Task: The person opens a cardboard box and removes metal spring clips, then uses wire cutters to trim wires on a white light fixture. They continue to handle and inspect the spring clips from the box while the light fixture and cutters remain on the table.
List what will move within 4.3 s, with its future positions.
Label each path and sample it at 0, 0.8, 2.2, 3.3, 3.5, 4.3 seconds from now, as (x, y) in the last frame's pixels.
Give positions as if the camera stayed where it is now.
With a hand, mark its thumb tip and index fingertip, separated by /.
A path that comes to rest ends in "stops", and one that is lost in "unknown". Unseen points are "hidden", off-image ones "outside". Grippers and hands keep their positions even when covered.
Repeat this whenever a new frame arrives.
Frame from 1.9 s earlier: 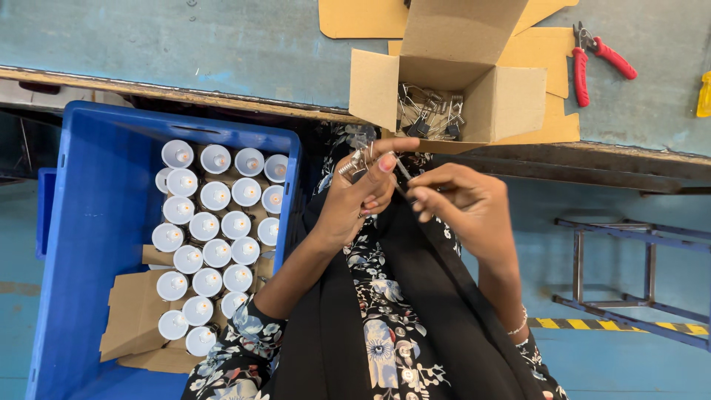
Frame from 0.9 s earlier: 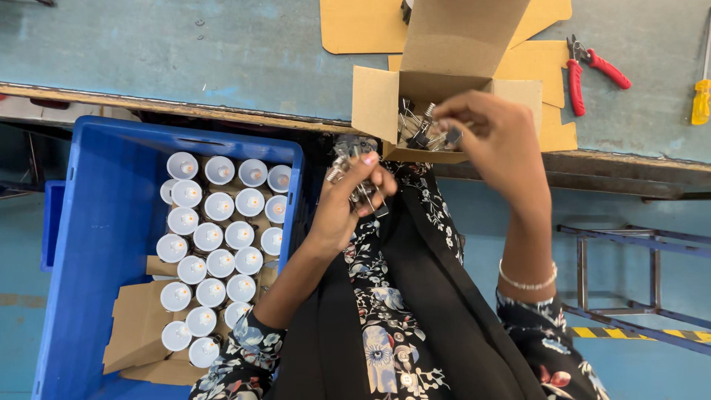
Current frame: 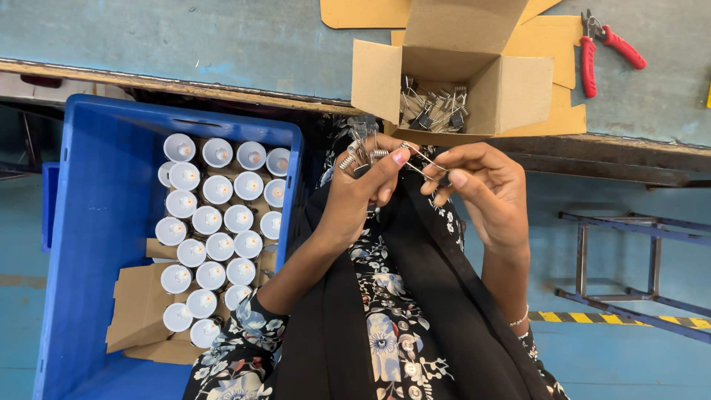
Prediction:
bunch of metal spring clips: (361, 150) (345, 160) (381, 168) (359, 157) stops
metal spring clip with black tip: hidden hidden (419, 142) (404, 143) stops
metal spring clip with black tip: hidden hidden (425, 134) (430, 148) (430, 147) (442, 153)
left hand: (399, 153)/(411, 156) (360, 142)/(357, 168) (421, 175)/(419, 172) (388, 160)/(395, 163) stops
right hand: (457, 174)/(444, 158) (455, 108)/(442, 95) (424, 149)/(427, 149) (436, 175)/(431, 161) (434, 177)/(430, 162) (446, 174)/(433, 172)

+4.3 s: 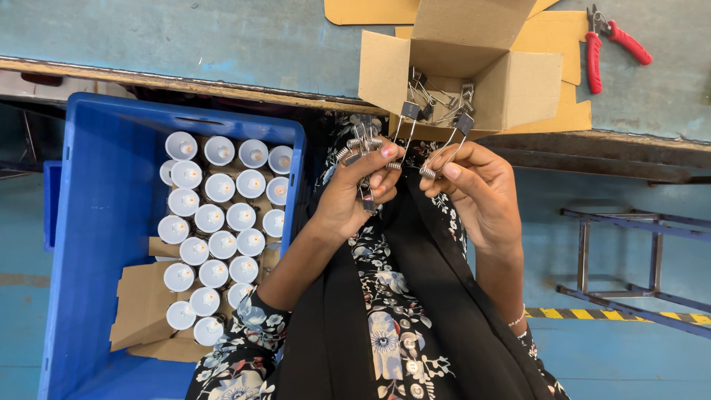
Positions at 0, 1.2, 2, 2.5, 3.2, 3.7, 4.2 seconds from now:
bunch of metal spring clips: (363, 151) (360, 150) (359, 149) (381, 157) (381, 157) (381, 154) (366, 145)
open cardboard box: (458, 87) (458, 87) (458, 87) (458, 87) (458, 87) (468, 79) (470, 64)
metal spring clip with black tip: (403, 136) (397, 134) (399, 134) (409, 155) hidden hidden hidden
metal spring clip with black tip: (448, 146) (450, 166) (426, 165) (425, 163) hidden hidden hidden
left hand: (389, 153)/(397, 156) (383, 149)/(394, 154) (385, 150)/(394, 154) (415, 168)/(408, 177) (399, 163)/(399, 173) (400, 157)/(400, 177) (389, 151)/(398, 150)
right hand: (451, 166)/(438, 165) (439, 180)/(437, 176) (430, 188)/(440, 163) (425, 187)/(434, 168) (469, 92)/(475, 82) (467, 74)/(469, 74) (495, 65)/(510, 57)

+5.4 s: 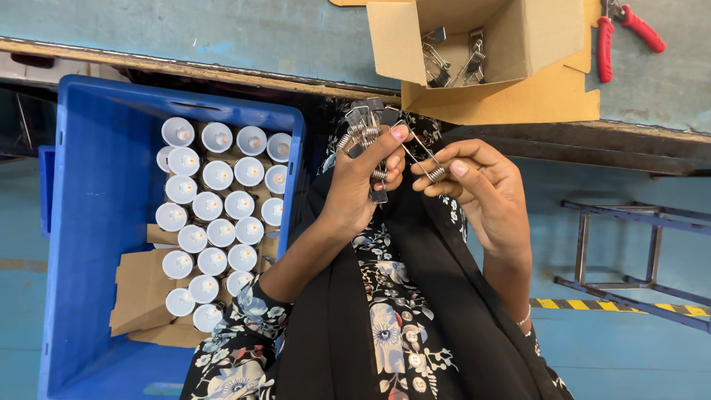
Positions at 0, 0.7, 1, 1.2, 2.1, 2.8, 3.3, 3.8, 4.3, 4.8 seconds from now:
bunch of metal spring clips: (367, 133) (362, 128) (360, 128) (359, 128) (357, 127) (359, 131) (358, 132) (361, 132) (380, 154) (380, 154)
metal spring clip with black tip: (421, 153) (419, 152) (420, 148) (420, 148) (421, 147) (426, 154) (421, 164) (422, 167) (429, 157) (425, 168)
left hand: (399, 132)/(405, 140) (393, 130)/(410, 127) (393, 132)/(404, 128) (391, 132)/(403, 126) (390, 131)/(400, 130) (393, 139)/(400, 139) (395, 140)/(398, 143) (399, 137)/(402, 144) (418, 161)/(418, 168) (416, 154)/(410, 171)
right hand: (459, 161)/(439, 156) (441, 182)/(439, 163) (437, 182)/(441, 161) (435, 182)/(439, 162) (440, 182)/(446, 158) (442, 186)/(444, 150) (434, 199)/(429, 153) (436, 203)/(435, 188) (429, 181)/(433, 172) (427, 173)/(431, 161)

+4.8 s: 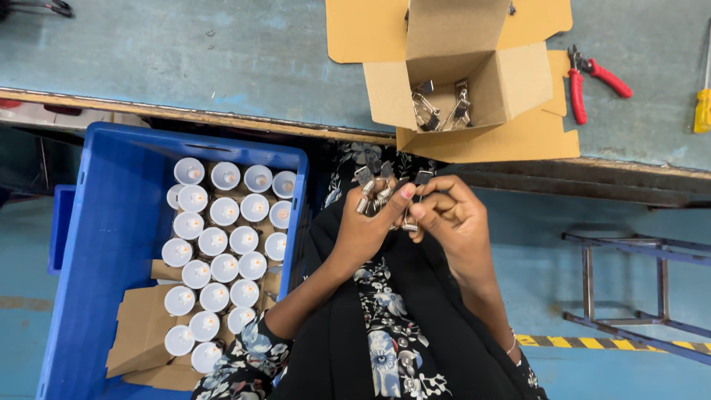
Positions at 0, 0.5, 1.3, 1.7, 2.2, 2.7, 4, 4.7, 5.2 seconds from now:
bunch of metal spring clips: (374, 189) (380, 178) (259, 60) (263, 56) (268, 59) (266, 54) (267, 57) (268, 55) (256, 58)
open cardboard box: (454, 93) (454, 93) (454, 93) (461, 109) stops
metal spring clip with black tip: (417, 201) (428, 184) hidden hidden hidden hidden hidden hidden hidden
metal spring clip with black tip: hidden hidden hidden hidden (470, 116) (482, 132) (496, 155) (500, 160) (463, 155)
left hand: (408, 188)/(403, 204) (417, 190)/(418, 189) (284, 47)/(281, 56) (289, 47)/(284, 54) (293, 49)/(287, 55) (292, 47)/(286, 55) (294, 50)/(287, 59) (295, 49)/(288, 56) (281, 46)/(278, 51)
right hand: (419, 206)/(422, 194) (436, 176)/(439, 182) (463, 134)/(464, 116) (431, 112)/(430, 110) (478, 132)/(482, 75) (478, 157)/(510, 103) (499, 171)/(475, 139) (507, 174)/(481, 146) (468, 162)/(452, 144)

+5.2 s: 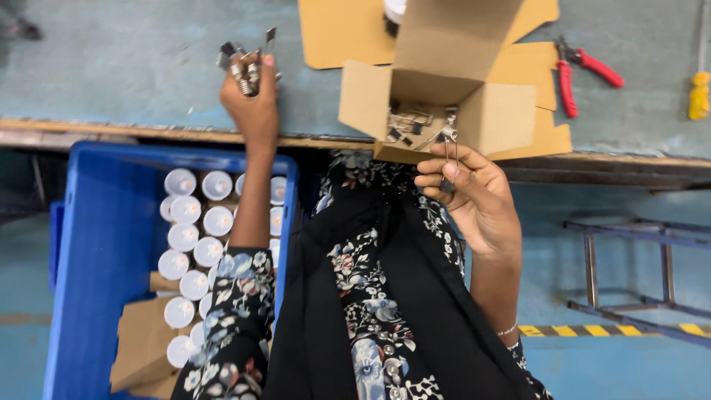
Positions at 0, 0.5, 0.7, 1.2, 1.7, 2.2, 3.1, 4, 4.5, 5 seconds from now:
bunch of metal spring clips: (243, 69) (314, 172) (329, 175) (274, 120) (261, 88) (270, 88) (273, 89) stops
metal spring clip with black tip: (449, 160) (376, 172) (377, 168) (301, 110) (286, 75) (293, 74) stops
metal spring clip with black tip: hidden hidden hidden hidden hidden (436, 95) (456, 88) (448, 103) (450, 92) (433, 95)
left hand: (268, 56)/(265, 60) (343, 169)/(350, 167) (359, 169)/(366, 172) (302, 113)/(301, 126) (288, 74)/(286, 82) (292, 74)/(290, 82) stops
right hand: (454, 167)/(438, 149) (383, 177)/(379, 171) (380, 176)/(377, 171) (461, 112)/(458, 104) (404, 124)/(420, 117) (443, 93)/(441, 101) (463, 86)/(461, 75) (465, 88)/(451, 86) (432, 102)/(430, 87) (423, 122)/(423, 115)

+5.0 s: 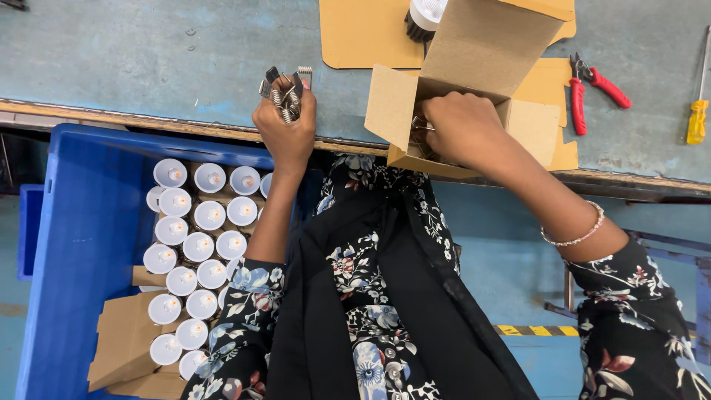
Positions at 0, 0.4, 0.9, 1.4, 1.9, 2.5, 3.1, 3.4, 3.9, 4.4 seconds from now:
bunch of metal spring clips: (283, 94) (278, 90) (268, 84) (267, 83) (269, 91) (273, 98) stops
metal spring clip with black tip: (304, 81) (299, 76) (288, 71) (289, 72) (289, 77) stops
metal spring clip with black tip: (450, 111) (436, 111) (460, 116) (468, 113) (475, 88) (488, 118) (493, 118) (496, 118) (545, 132) hidden
metal spring clip with black tip: hidden hidden hidden hidden hidden hidden hidden (433, 118) (475, 115) (437, 130)
left hand: (305, 83)/(301, 91) (300, 79)/(293, 91) (289, 74)/(283, 88) (288, 73)/(282, 88) (290, 80)/(283, 93) (294, 85)/(290, 93) (295, 87)/(289, 89) stops
right hand: (434, 134)/(434, 127) (430, 127)/(432, 118) (452, 118)/(457, 121) (465, 108)/(455, 94) (492, 76)/(497, 88) (472, 81)/(496, 94) (428, 143)/(430, 132) (444, 134)/(446, 137) (484, 134)/(478, 136) (437, 134)/(440, 121)

